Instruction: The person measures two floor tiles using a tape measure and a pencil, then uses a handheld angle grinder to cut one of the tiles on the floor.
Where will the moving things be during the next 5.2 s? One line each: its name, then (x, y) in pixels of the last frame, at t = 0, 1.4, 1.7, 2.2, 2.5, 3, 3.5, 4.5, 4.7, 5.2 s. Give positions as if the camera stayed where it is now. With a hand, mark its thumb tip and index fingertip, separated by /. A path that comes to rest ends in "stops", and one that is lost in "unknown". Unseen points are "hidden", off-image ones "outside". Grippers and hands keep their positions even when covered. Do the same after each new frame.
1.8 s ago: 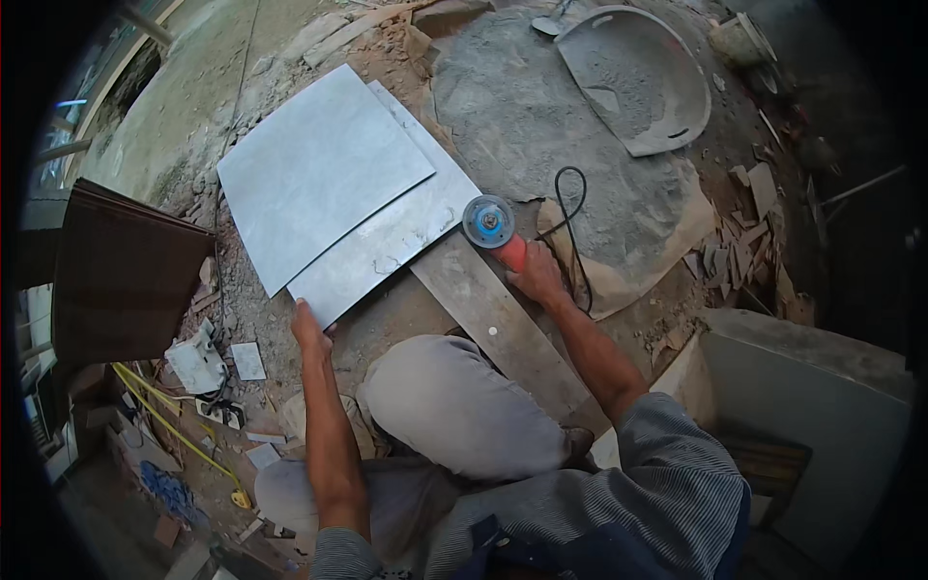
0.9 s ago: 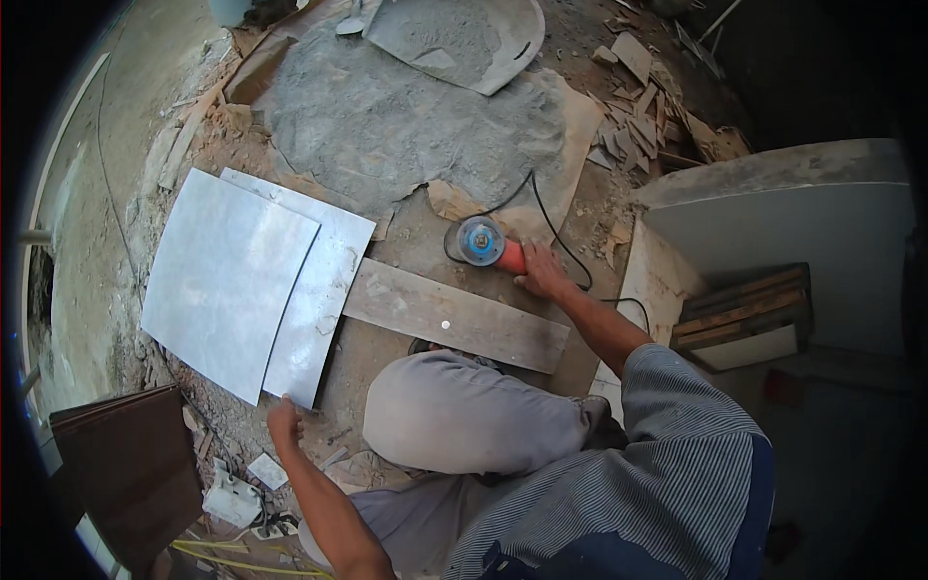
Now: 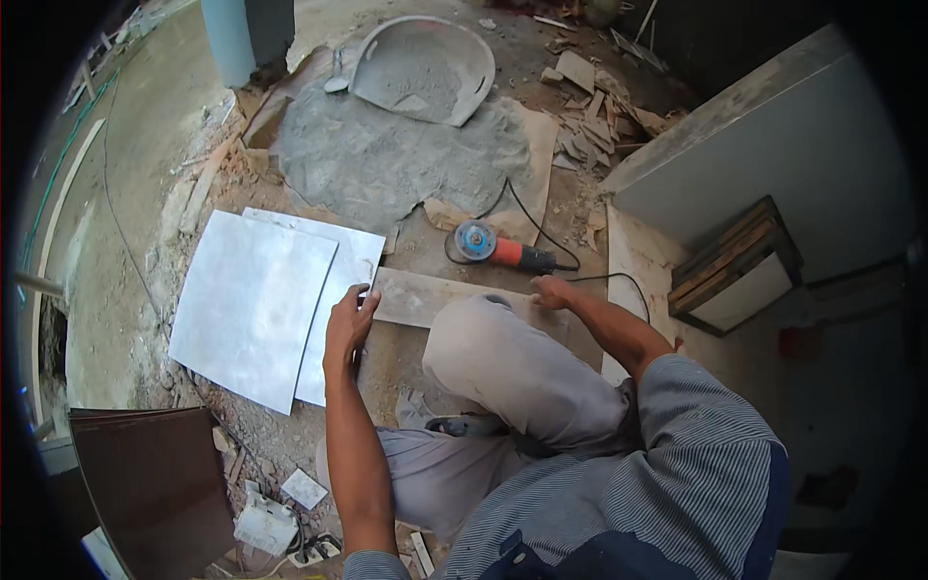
grey plastic scoop basin: (423, 70) (423, 70) (423, 70) (423, 70) (423, 70) (423, 70) (423, 70) (465, 37) (477, 33) (478, 33)
left hand: (376, 292)/(365, 287) (424, 244)/(420, 260) (468, 188)/(463, 199) (574, 51)/(575, 84) (504, 43)/(508, 62) (562, 21)/(574, 30) (566, 29)/(568, 28) (520, 40)/(520, 50) (528, 36)/(532, 44) (533, 100)/(534, 109)
right hand: (532, 296)/(533, 281) (476, 97)/(473, 96) (497, 73)/(497, 76) (582, 126)/(584, 136) (596, 56)/(594, 65) outside outside/(426, 2) (438, 1)/(425, 4) outside (341, 50)/(333, 54)

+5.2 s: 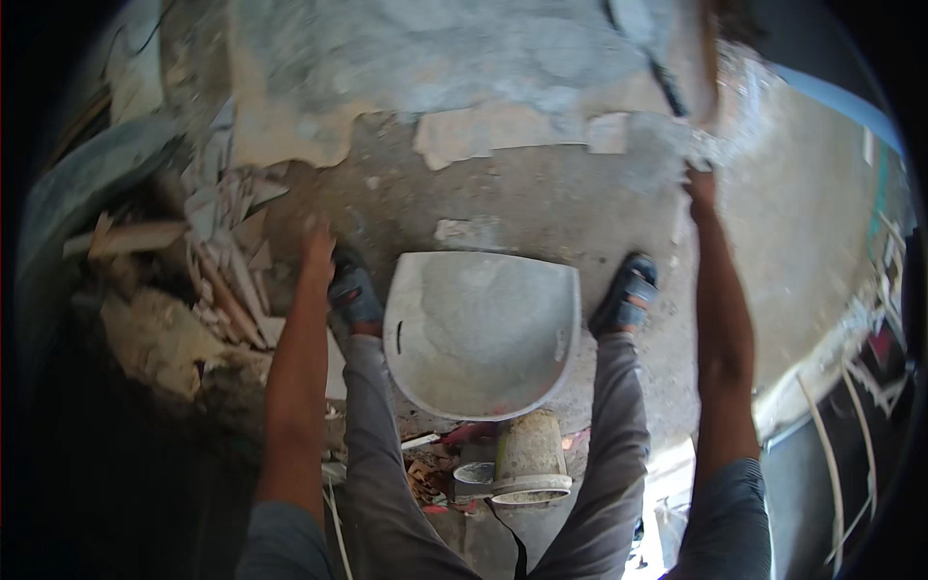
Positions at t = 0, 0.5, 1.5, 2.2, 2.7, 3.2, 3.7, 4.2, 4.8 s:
grey plastic scoop basin: (481, 333) (481, 333) (481, 333) (481, 333) (481, 333) (485, 340) (498, 391) (495, 298) (498, 296)
brown paper sheet covered in cement: (457, 58) (479, 79) (484, 27) (495, 137) (493, 156) (487, 169) stops
left hand: (314, 217)/(313, 213) (311, 151)/(307, 162) (298, 145)/(291, 143) (363, 316)/(356, 313) (376, 320)/(365, 314) (397, 338)/(382, 330) (427, 426)/(416, 419) (394, 304)/(389, 304) (383, 283)/(382, 292)
right hand: (679, 158)/(685, 156) (700, 109)/(702, 113) (720, 142)/(711, 138) (693, 298)/(686, 295) (660, 315)/(668, 306) (564, 339)/(575, 333) (585, 376)/(596, 368) (594, 294)/(604, 280) (617, 262)/(613, 265)

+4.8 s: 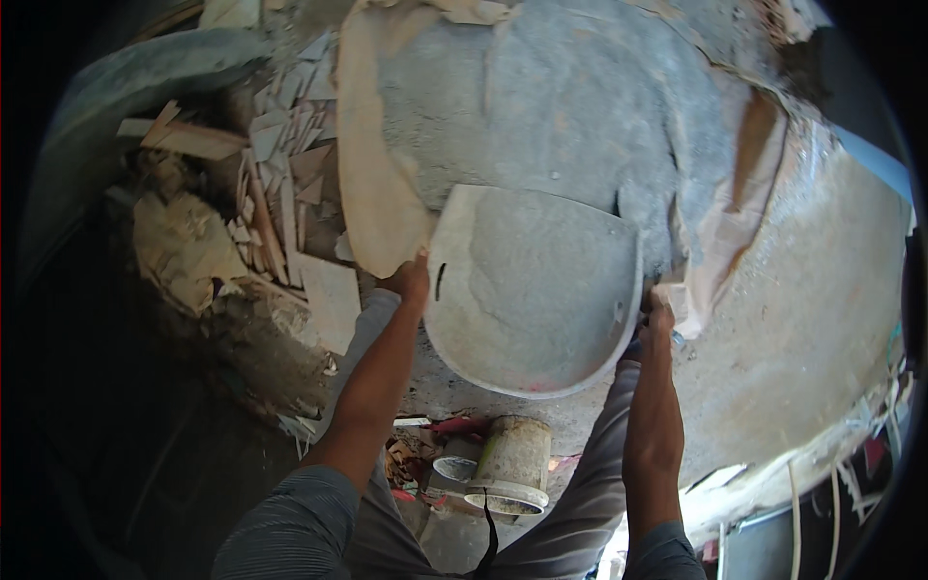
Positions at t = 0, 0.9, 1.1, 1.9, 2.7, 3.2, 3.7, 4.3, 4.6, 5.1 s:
grey plastic scoop basin: (532, 290) (507, 322) (511, 319) hidden hidden hidden hidden (503, 310) stops
brown paper sheet covered in cement: (551, 123) (547, 167) (533, 167) hidden hidden hidden hidden hidden hidden hidden
left hand: (423, 247)/(419, 258) (417, 307)/(415, 305) (430, 311)/(423, 308) (233, 350)/(248, 351) (136, 297)/(142, 297) unknown
right hand: (653, 288)/(649, 290) (599, 335)/(604, 342) (599, 346)/(605, 345) (711, 446)/(743, 353) outside unknown

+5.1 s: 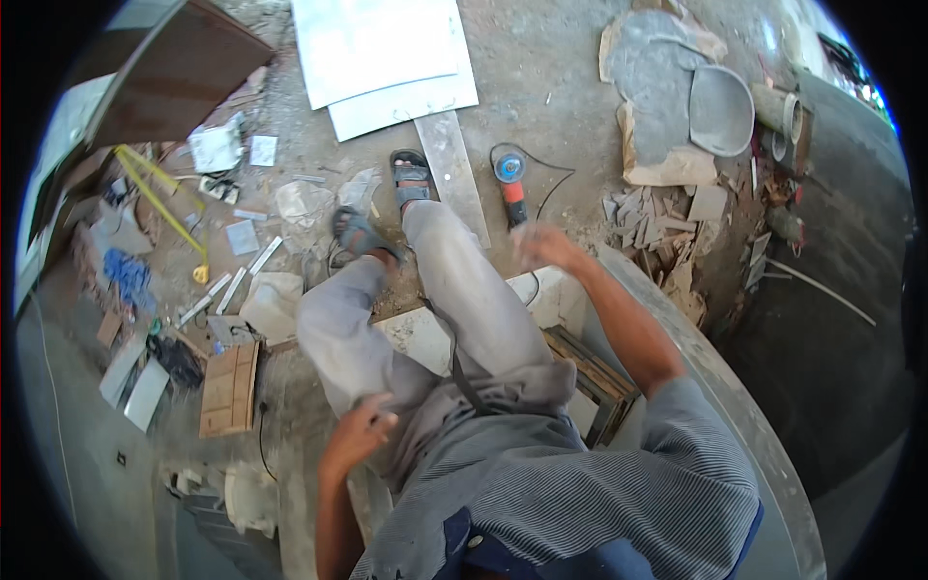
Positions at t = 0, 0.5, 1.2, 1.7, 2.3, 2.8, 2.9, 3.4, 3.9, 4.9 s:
red and black corded angle grinder: (512, 190) (516, 194) (507, 72) (494, 69) (494, 69) (494, 69) (494, 69) (493, 48) (477, 30) (477, 30)
left hand: (393, 415)/(387, 395) (323, 133)/(325, 119) (338, 172)/(342, 159) (330, 162)/(334, 150) (357, 150)/(363, 141) (406, 151)/(411, 141) (408, 149)/(408, 147) (376, 143)/(377, 147) (275, 115)/(281, 125) (248, 188)/(235, 199)
right hand: (521, 243)/(514, 240) (508, 211)/(524, 195) (504, 89)/(526, 88) (535, 160)/(548, 157) (497, 154)/(499, 152) (453, 169)/(454, 151) (517, 178)/(521, 172) (599, 224)/(603, 228) (666, 176)/(670, 166) (227, 176)/(227, 170)

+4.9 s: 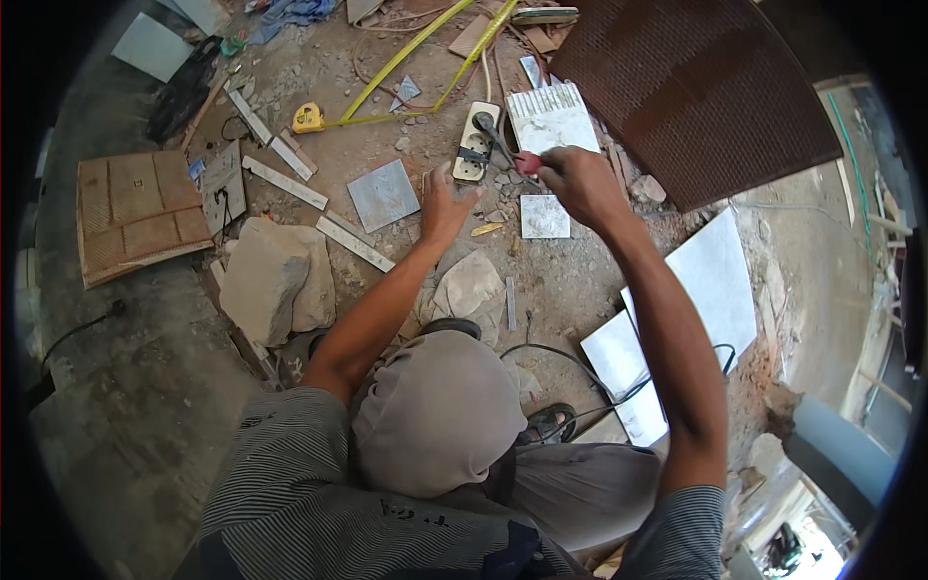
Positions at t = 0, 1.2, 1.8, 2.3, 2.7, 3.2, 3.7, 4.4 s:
red and black corded angle grinder: (707, 411) (707, 411) (707, 411) (707, 411) (707, 411) (701, 416) (700, 425) (617, 516)
left hand: (480, 195)/(454, 171) (487, 195)/(457, 173) (486, 207)/(456, 178) (467, 200)/(446, 185) (459, 193)/(430, 165) (461, 232)/(464, 214) (562, 232)/(565, 217) (632, 299)/(650, 285)
right hand: (545, 177)/(548, 171) (468, 164)/(476, 169) (479, 171)/(481, 172) (472, 184)/(476, 176) (687, 354)/(673, 354) (720, 396)/(693, 392) (719, 403)/(702, 394) (608, 509)/(606, 505)

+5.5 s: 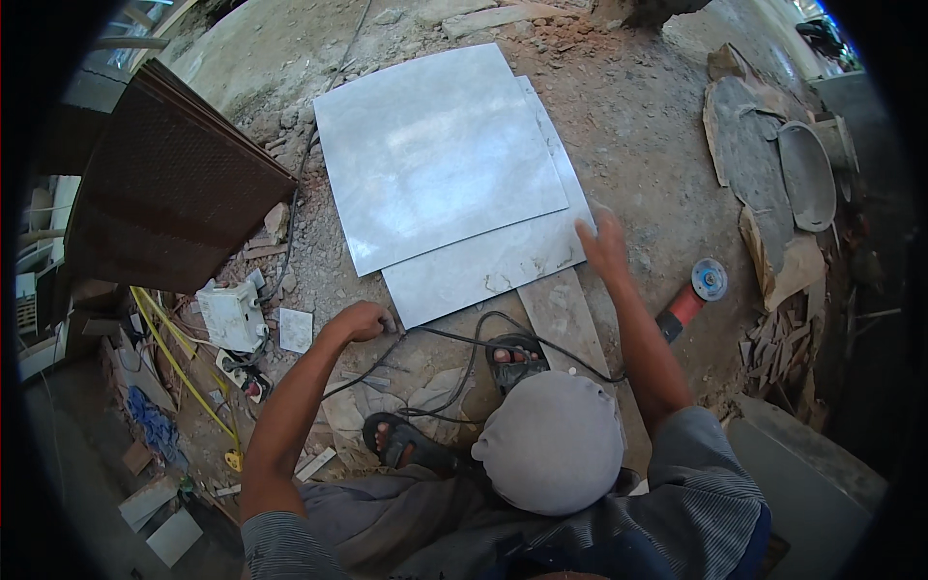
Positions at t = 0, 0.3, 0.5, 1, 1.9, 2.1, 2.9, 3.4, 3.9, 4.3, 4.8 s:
light grey square floor tile: (438, 157) (438, 157) (438, 157) (434, 156) (425, 162) (425, 163) (533, 137) (656, 140) (662, 145) (651, 136) (651, 136)
light grey square floor tile with marks: (483, 270) (483, 270) (483, 270) (483, 270) (483, 270) (483, 270) (483, 270) (483, 270) (483, 270) (483, 270) (460, 201)
left hand: (379, 330)/(389, 329) (371, 293)/(376, 291) (361, 288)/(362, 288) (344, 227)/(355, 231) (345, 238)/(346, 243) (358, 240)/(354, 239) (446, 196)/(442, 200) (603, 170)/(588, 161) (637, 197)/(608, 190) (610, 248)/(609, 251) (473, 302)/(482, 301)
right hand: (583, 228)/(597, 207) (554, 212)/(565, 194) (564, 227)/(574, 211) (548, 171)/(563, 170) (551, 156)/(549, 171) (550, 157)/(550, 172) (652, 183)/(647, 198) (742, 208)/(737, 220) (729, 203)/(723, 212) (655, 161)/(658, 147) (439, 101)/(441, 93)

